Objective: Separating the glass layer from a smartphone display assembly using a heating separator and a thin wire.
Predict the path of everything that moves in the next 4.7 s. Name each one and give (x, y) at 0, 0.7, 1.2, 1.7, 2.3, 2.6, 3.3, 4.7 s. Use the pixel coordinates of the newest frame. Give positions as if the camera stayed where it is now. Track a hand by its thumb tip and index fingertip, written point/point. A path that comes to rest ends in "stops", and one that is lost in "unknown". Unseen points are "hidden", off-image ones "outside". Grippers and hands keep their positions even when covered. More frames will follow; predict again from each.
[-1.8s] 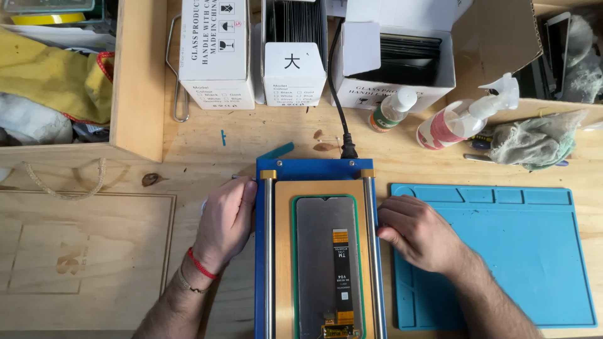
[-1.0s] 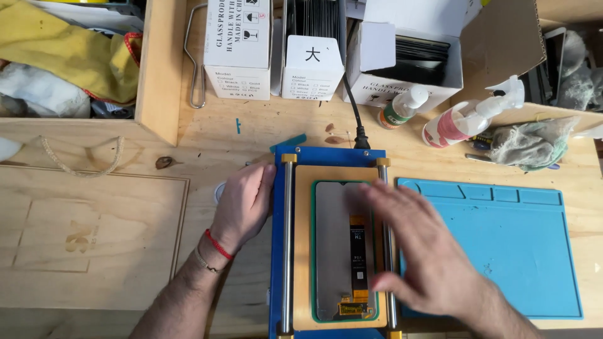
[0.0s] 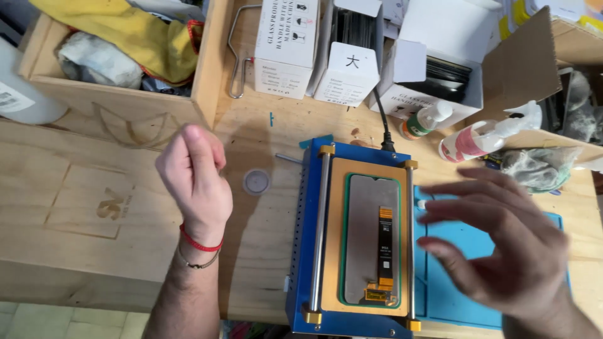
small round spool of cutting wire: (255, 181) (248, 166) (241, 155) (276, 155) (290, 166) (297, 183) (277, 191) (281, 193)
small metal wire handle rod: (288, 158) (291, 159) hidden hidden (476, 216) (463, 220) hidden (480, 218)
left hand: (189, 130)/(216, 164) (248, 176)/(248, 171) (254, 167)/(245, 150) (285, 157)/(267, 162) (299, 169)/(282, 175) (308, 183)/(310, 178) (308, 187)/(299, 185) (307, 180)/(300, 191)
right hand: (419, 244)/(435, 217) (282, 166)/(276, 156) (270, 102)/(253, 112) (370, 141)/(365, 140) (468, 201)/(456, 200) (468, 211)/(457, 218) (485, 207)/(475, 209) (483, 208)/(477, 209)

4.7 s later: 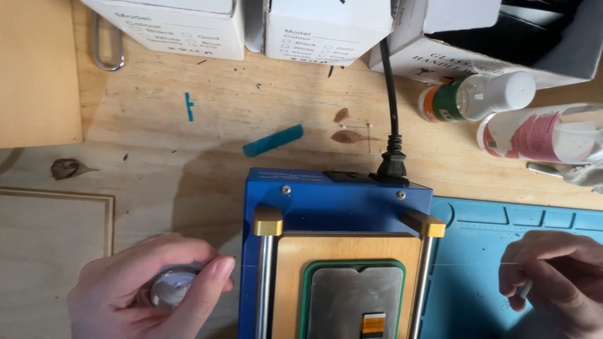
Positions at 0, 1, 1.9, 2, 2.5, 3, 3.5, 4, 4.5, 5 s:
small round spool of cutting wire: (177, 287) (174, 287) (176, 286) (178, 286) (179, 288) (184, 290) (176, 291) (179, 285) (181, 292) (191, 297)
small metal wire handle rod: (524, 288) (511, 290) (504, 298) (505, 298) (498, 287) (495, 293) (492, 298) (489, 307) stops
left hand: (228, 253)/(215, 274) (222, 256)/(215, 270) (228, 260)/(215, 278) (229, 260)/(216, 281) (232, 264)/(216, 284) (236, 265)/(217, 287) (229, 265)/(211, 290) (228, 261)/(211, 291) (232, 267)/(214, 294) (242, 274)/(219, 298)
right hand: (532, 265)/(520, 262) (498, 265)/(491, 268) (478, 272)/(473, 280) (474, 270)/(475, 284) (487, 267)/(481, 274) (483, 275)/(483, 286) (478, 277)/(475, 289) (462, 288)/(482, 305) (463, 287)/(480, 298) (463, 286)/(478, 303)

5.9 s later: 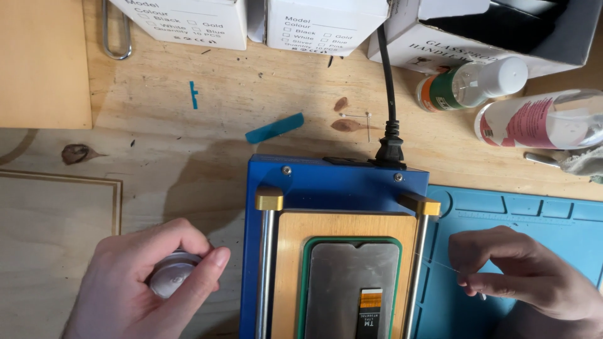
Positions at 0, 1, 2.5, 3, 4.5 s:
small round spool of cutting wire: (174, 276) (185, 271) (173, 276) (173, 266) (177, 257)
small metal wire handle rod: (481, 295) (468, 294) (483, 278) (471, 299) hidden
left hand: (222, 253)/(201, 284) (230, 249)/(215, 278) (220, 255)/(200, 290) (217, 242)/(203, 274) (211, 233)/(195, 262)
right hand: (467, 278)/(471, 292) (454, 281)/(464, 293) (476, 262)/(477, 276) (456, 291)/(464, 297) (439, 313)/(444, 318)

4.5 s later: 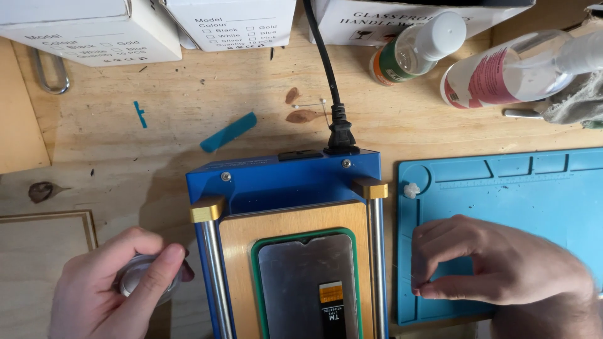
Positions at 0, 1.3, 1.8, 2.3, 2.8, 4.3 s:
small round spool of cutting wire: (146, 278) (133, 283) (146, 313) (159, 323) outside (150, 305)
small metal wire handle rod: hidden hidden (456, 277) (455, 272) (443, 283) (438, 297)
left hand: (178, 249)/(168, 279) (180, 278)/(178, 275) (162, 289)/(192, 295) (177, 286)/(204, 307) (157, 307)/(187, 325) (173, 276)/(171, 280)
right hand: (414, 297)/(423, 301) (419, 283)/(426, 294) (446, 262)/(452, 279) (464, 252)/(453, 240) (451, 262)/(439, 248) (431, 273)/(428, 286)

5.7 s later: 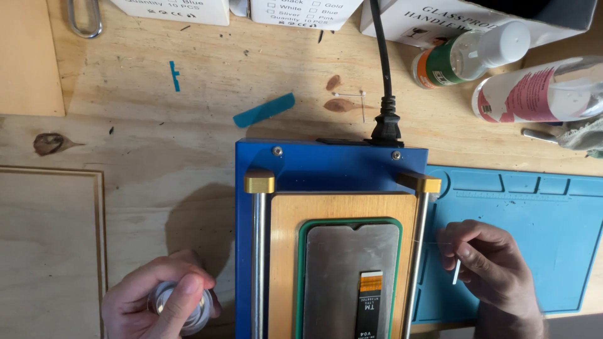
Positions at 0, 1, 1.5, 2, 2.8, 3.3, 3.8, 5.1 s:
small round spool of cutting wire: (179, 306) (158, 316) (152, 317) (149, 304) (160, 297) (169, 293) (177, 291) (197, 290)
small metal wire handle rod: (456, 270) (455, 268) (455, 275) (454, 279) (462, 286) (466, 288) (474, 289) (483, 265)
left hand: (198, 276)/(213, 291) (170, 289)/(188, 300) (165, 288)/(182, 298) (160, 272)/(176, 284) (169, 270)/(188, 278) (183, 261)/(197, 273) (193, 259)/(208, 271) (217, 255)/(234, 273)
right hand: (461, 246)/(454, 260) (457, 243)/(450, 256) (457, 254)/(450, 260) (455, 257)/(447, 267) (462, 262)/(455, 278) (465, 264)/(457, 280) (475, 265)/(465, 279) (484, 244)/(475, 258)

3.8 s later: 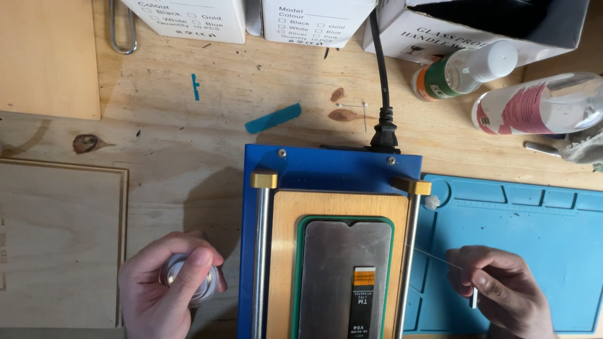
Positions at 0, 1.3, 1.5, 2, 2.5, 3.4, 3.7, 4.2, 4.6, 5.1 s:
small round spool of cutting wire: (189, 278) (207, 277) (202, 279) (190, 284) (172, 288) (146, 299) (149, 298) (159, 282) (169, 275) (188, 269)
small metal wire handle rod: (475, 296) (486, 274) (485, 272) (479, 270) (471, 263) (467, 273) (463, 273) (470, 276) (473, 281) (478, 287)
left hand: (205, 249)/(218, 263) (226, 246)/(242, 265) (223, 248)/(238, 267) (205, 254)/(224, 268) (190, 266)/(207, 269) (160, 274)/(176, 283) (163, 274)/(180, 279) (173, 259)/(190, 264) (185, 250)/(198, 258) (208, 242)/(220, 258)
right hand: (475, 272)/(466, 286) (487, 254)/(479, 268) (484, 250)/(478, 265) (478, 247)/(471, 261) (470, 241)/(464, 253) (465, 249)/(457, 263) (461, 249)/(453, 265) (468, 254)/(460, 269) (471, 258)/(463, 275) (477, 265)/(470, 279)

